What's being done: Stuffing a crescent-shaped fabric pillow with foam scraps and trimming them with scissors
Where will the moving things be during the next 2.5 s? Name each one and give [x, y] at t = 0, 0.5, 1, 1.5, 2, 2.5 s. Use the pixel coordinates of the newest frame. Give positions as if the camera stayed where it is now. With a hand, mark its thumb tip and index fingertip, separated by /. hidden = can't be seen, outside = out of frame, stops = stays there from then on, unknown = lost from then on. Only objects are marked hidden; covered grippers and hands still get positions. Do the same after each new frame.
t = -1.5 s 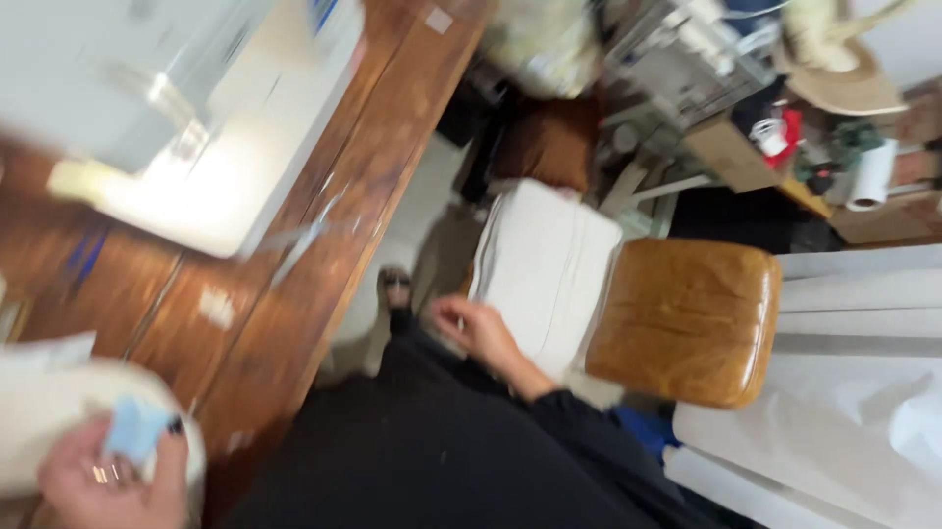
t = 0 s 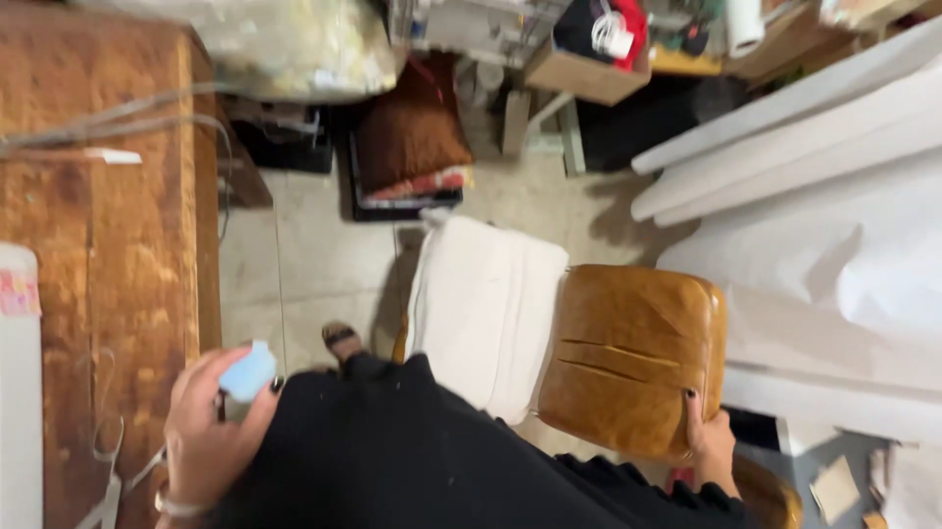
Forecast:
light blue foam scrap: [247, 373] [255, 309] [124, 261] [118, 251] stops
left hand: [260, 386]/[247, 353] [276, 320]/[240, 295] [133, 246]/[105, 268] [149, 85]/[93, 78] outside [364, 30]/outside

